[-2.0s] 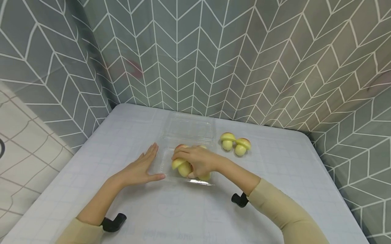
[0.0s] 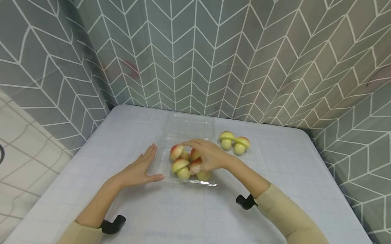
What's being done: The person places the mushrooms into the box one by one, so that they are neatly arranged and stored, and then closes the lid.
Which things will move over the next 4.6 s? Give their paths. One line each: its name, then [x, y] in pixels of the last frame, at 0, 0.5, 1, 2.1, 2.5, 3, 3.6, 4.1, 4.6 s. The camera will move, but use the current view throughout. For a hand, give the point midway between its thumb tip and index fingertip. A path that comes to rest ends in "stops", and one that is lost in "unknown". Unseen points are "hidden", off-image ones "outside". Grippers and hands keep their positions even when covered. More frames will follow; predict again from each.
right hand: [184, 159] [209, 148] [227, 143] [247, 139] [247, 140] [242, 142] [238, 145] [239, 148] [238, 144]

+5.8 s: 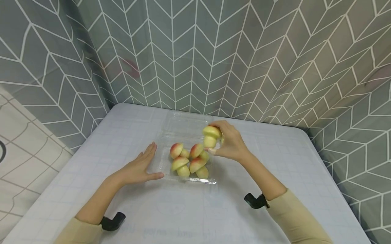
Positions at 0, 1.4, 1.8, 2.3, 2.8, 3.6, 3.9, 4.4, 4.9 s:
yellow mushroom with red-tipped cap: [211, 137] [172, 153] [167, 157] [165, 163] [166, 167] stops
right hand: [207, 138] [166, 155] [161, 158] [160, 164] [161, 166] [199, 144] [211, 139] [220, 137] [223, 138]

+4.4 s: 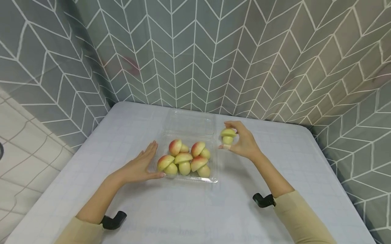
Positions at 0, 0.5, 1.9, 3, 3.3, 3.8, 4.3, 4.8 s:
yellow mushroom with red-tipped cap: [228, 137] [228, 137] [228, 136] [229, 140] [229, 143] [229, 142] [222, 137] [211, 135]
right hand: [221, 136] [225, 136] [225, 136] [229, 140] [229, 143] [227, 142] [220, 136] [209, 136]

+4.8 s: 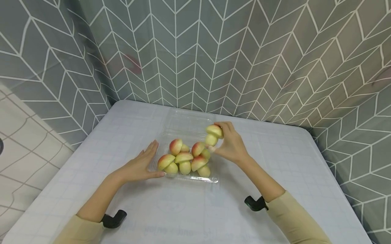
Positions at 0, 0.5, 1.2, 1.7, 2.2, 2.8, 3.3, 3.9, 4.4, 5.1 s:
yellow mushroom with red-tipped cap: [213, 135] [205, 137] [197, 137] [189, 138] [182, 141] [175, 146] [174, 144] [172, 142] [167, 143] [166, 145]
right hand: [210, 136] [203, 138] [193, 139] [186, 139] [178, 143] [171, 147] [170, 145] [167, 143] stops

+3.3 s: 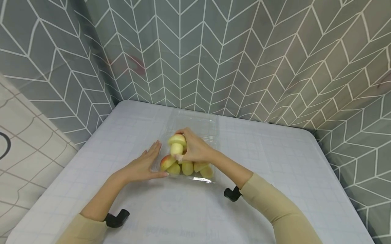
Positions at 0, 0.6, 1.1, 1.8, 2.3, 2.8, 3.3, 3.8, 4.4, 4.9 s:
yellow mushroom with red-tipped cap: [177, 144] [175, 143] [170, 144] [169, 145] [170, 144] [169, 145] [169, 148] [169, 147] [172, 147] [173, 146]

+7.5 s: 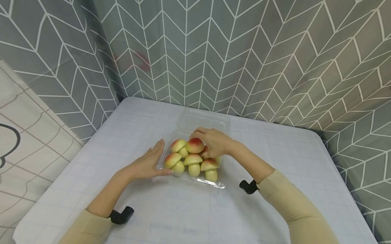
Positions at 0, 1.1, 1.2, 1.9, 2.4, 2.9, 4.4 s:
right hand: [196, 146] [196, 144] [196, 144] [196, 144] [197, 143] [202, 139] [224, 132]

